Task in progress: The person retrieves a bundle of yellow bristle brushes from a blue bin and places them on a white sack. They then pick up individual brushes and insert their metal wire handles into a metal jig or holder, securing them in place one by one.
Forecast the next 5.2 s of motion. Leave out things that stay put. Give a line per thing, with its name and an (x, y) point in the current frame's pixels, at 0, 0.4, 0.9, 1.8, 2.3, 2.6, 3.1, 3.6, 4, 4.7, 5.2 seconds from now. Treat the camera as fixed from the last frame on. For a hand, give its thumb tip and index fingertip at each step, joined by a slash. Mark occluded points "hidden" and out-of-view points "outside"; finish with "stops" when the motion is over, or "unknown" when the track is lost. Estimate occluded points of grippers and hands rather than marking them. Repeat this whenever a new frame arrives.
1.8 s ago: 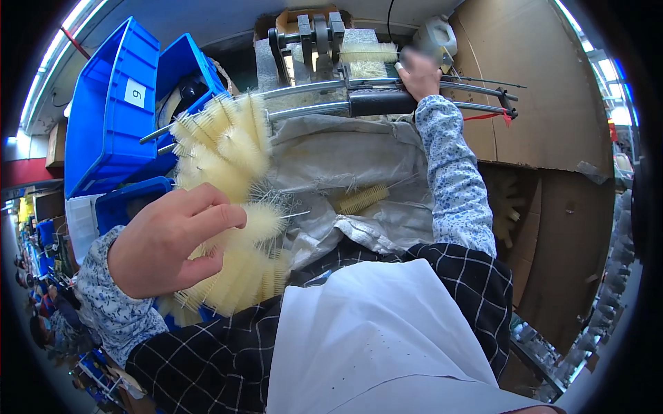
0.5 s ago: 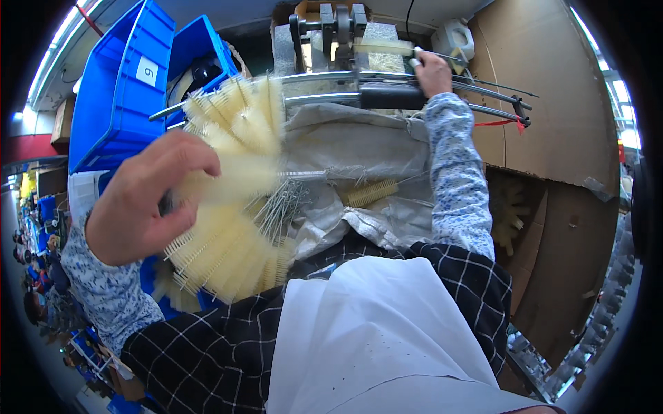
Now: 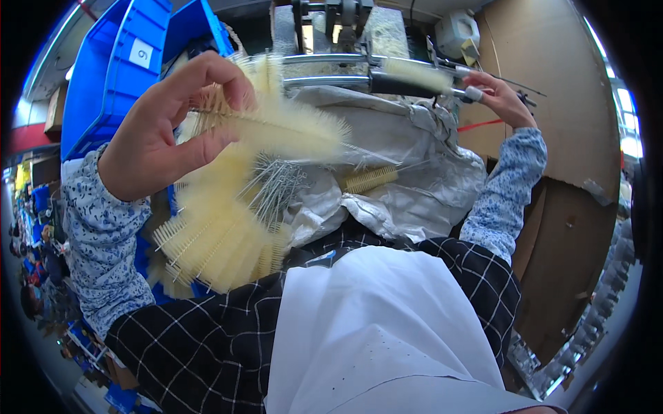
sliding jig carriage with black grip: (402, 85) (402, 85) (402, 85) (401, 85) (329, 80) (328, 82) (404, 85) stops
yellow bristle wire brush: (416, 75) (379, 174) (379, 174) (379, 174) (379, 174) (379, 174) (379, 174) hidden hidden hidden hidden
yellow bristle wire brush: (275, 126) (312, 101) (393, 38) (396, 34) (333, 26) (332, 27) (399, 33) (376, 178) stops
yellow bristle wire brush: hidden hidden (227, 152) (195, 140) (190, 141) (207, 140) (234, 104) (345, 98) (398, 39) (390, 37) (392, 32)
left hand: (230, 136)/(237, 105) (273, 127)/(293, 72) (202, 151)/(215, 133) (122, 138)/(129, 105) (126, 145)/(136, 108) (140, 142)/(152, 106) (183, 101)/(193, 63) (319, 104)/(316, 79) (251, 132)/(267, 108) (206, 128)/(236, 102) (219, 133)/(248, 100)
right hand: (471, 87)/(463, 74) (356, 106)/(344, 89) (408, 49)/(402, 39) (425, 52)/(430, 39) (368, 44)/(368, 34) (369, 45)/(369, 34) (443, 43)/(444, 37) (393, 128)/(374, 100) (413, 50)/(407, 39) (403, 47)/(395, 36) (411, 44)/(413, 24)

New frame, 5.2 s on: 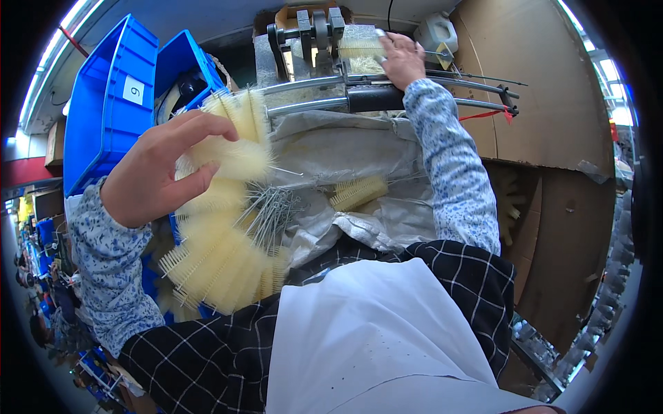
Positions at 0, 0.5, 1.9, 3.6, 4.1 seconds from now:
sliding jig carriage with black grip: (380, 98) (359, 99) (383, 101) (383, 101) (359, 100)
yellow bristle wire brush: (363, 48) (348, 48) (395, 85) (358, 181) (358, 181)
yellow bristle wire brush: (230, 158) (209, 158) (255, 141) (363, 49) (350, 49)
left hand: (205, 171)/(227, 138) (184, 171)/(201, 141) (228, 144)/(231, 123) (114, 174)/(117, 146) (114, 173)/(117, 135)
right hand: (383, 57)/(382, 36) (383, 61)/(384, 48) (445, 88)/(435, 78) (388, 58)/(382, 40) (383, 61)/(384, 48)

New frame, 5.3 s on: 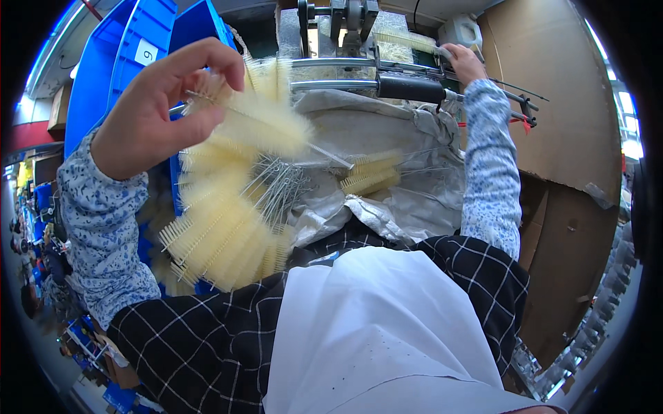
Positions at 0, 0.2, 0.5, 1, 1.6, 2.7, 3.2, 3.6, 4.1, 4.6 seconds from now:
sliding jig carriage with black grip: (410, 89) (410, 89) (410, 89) (410, 89) (410, 89) (381, 87) (331, 83) (402, 86) (408, 88) (408, 88)
yellow bristle wire brush: (406, 40) (408, 77) (395, 100) (364, 154) (364, 154) (364, 154) (364, 154) (364, 154) (364, 154) hidden
yellow bristle wire brush: (254, 118) (291, 117) (305, 131) (391, 42) (388, 42) (375, 34) (332, 31) (394, 36) (421, 104) (380, 183)
yellow bristle wire brush: hidden hidden hidden hidden (174, 152) (188, 134) (245, 102) (204, 129) (285, 137) (398, 44)
left hand: (212, 115)/(230, 85) (254, 110)/(270, 80) (297, 131)/(314, 93) (199, 206)/(215, 178) (143, 176)/(145, 139) (157, 164)/(163, 123) (197, 140)/(213, 97) (176, 149)/(179, 119) (257, 147)/(266, 117) (217, 216)/(225, 150)
right hand: (450, 52)/(446, 46) (462, 91)/(454, 75) (340, 149)/(323, 126) (410, 52)/(405, 41) (406, 51)/(402, 41) (410, 51)/(412, 38) (372, 45)/(370, 39) (433, 54)/(434, 46) (470, 107)/(460, 91) (409, 70)/(400, 53)

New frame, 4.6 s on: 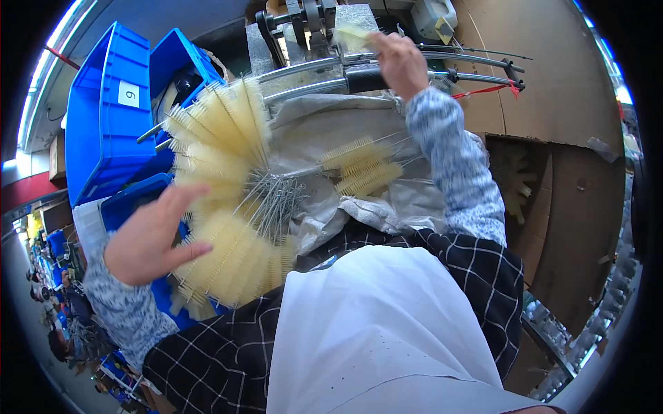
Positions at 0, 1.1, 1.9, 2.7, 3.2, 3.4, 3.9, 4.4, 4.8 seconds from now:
sliding jig carriage with black grip: (379, 79) (379, 79) (300, 91) (381, 78) stops
yellow bristle wire brush: (357, 36) (364, 28) (290, 38) (372, 27) (364, 110) (356, 170) stops
yellow bristle wire brush: hidden (177, 202) (189, 177) (195, 180) (265, 166) (348, 39) (358, 33) (356, 33) (357, 28)
yellow bristle wire brush: hidden hidden hidden hidden hidden hidden (194, 220) (172, 225) (185, 221)
left hand: (209, 242)/(205, 182) (161, 224)/(151, 196) (177, 193)/(164, 162) (177, 191)/(173, 163) (258, 185)/(254, 128) (200, 256)/(187, 198) (170, 245)/(166, 217) (151, 260)/(137, 227) (164, 256)/(152, 220)
right hand: (375, 59)/(363, 44) (393, 37)/(397, 19) (330, 41)/(328, 37) (423, 33)/(417, 27) (303, 175)/(282, 159) (375, 60)/(363, 46) (383, 38)/(377, 31) (384, 42)/(377, 30) (378, 32)/(366, 19)

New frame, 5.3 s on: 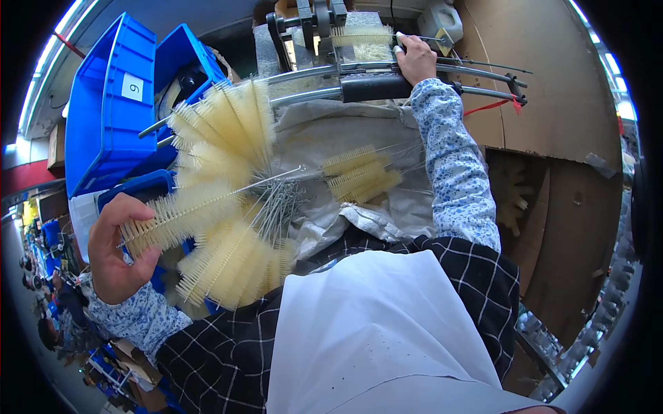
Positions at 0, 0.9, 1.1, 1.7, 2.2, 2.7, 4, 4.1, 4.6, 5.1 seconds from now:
sliding jig carriage with black grip: (376, 88) (379, 87) (392, 85) (390, 88) (390, 88) (390, 88) (354, 90) (372, 88) (388, 88) (388, 88)
yellow bristle wire brush: (363, 36) (365, 36) (376, 33) hidden hidden hidden hidden hidden hidden hidden
yellow bristle wire brush: (178, 215) (193, 208) (211, 197) (279, 182) (367, 41) (368, 36) (345, 38) (359, 36) (395, 53) hidden
yellow bristle wire brush: hidden hidden hidden hidden hidden (162, 240) (174, 230) (180, 231) (245, 203) (321, 79)
left hand: (152, 252)/(141, 213) (158, 242)/(152, 214) (175, 228)/(168, 201) (262, 199)/(276, 161) (205, 300)/(207, 260) (141, 272)/(129, 253) (147, 267)/(127, 255) (148, 269)/(128, 257) (192, 232)/(183, 218) (239, 263)/(244, 206)
right hand: (399, 49)/(400, 35) (401, 47)/(399, 37) (422, 34)/(421, 26) (316, 189)/(294, 170) (388, 48)/(381, 37) (382, 41)/(367, 31) (376, 49)/(376, 40) (393, 48)/(394, 39) (452, 66)/(442, 56) (360, 92)/(346, 81)

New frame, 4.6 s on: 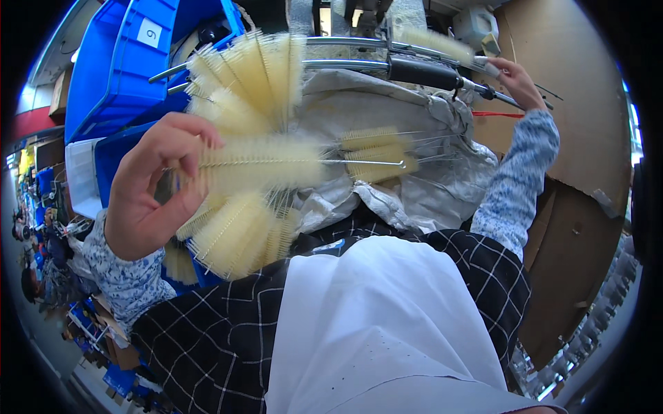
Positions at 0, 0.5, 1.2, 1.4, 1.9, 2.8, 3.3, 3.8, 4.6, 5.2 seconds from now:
sliding jig carriage with black grip: (423, 73) (423, 73) (423, 73) (423, 73) (405, 72) (409, 72) (425, 76) (425, 76) (425, 76) (387, 69)
yellow bristle wire brush: (259, 162) (366, 48) (405, 20) (409, 21) (402, 18) (406, 18) (432, 62) (392, 131) stops
yellow bristle wire brush: hidden hidden (215, 202) (217, 192) (204, 183) (219, 167) (288, 139) (415, 31) (408, 19) (388, 16)
yellow bristle wire brush: hidden hidden hidden hidden hidden hidden hidden hidden (219, 201) (212, 187)
left hand: (199, 185)/(193, 166) (246, 227)/(264, 164) (165, 240)/(168, 219) (165, 233)/(163, 212) (154, 230)/(144, 202) (169, 208)/(165, 188) (233, 158)/(234, 136) (239, 264)/(251, 207) (180, 237)/(174, 209) (175, 221)/(168, 188)
right hand: (490, 70)/(481, 58) (400, 71)/(388, 57) (423, 29)/(412, 19) (423, 28)/(416, 13) (435, 38)/(438, 26) (436, 38)/(437, 28) (483, 78)/(473, 63) (431, 53)/(421, 36) (420, 26)/(414, 11) (419, 35)/(423, 24)

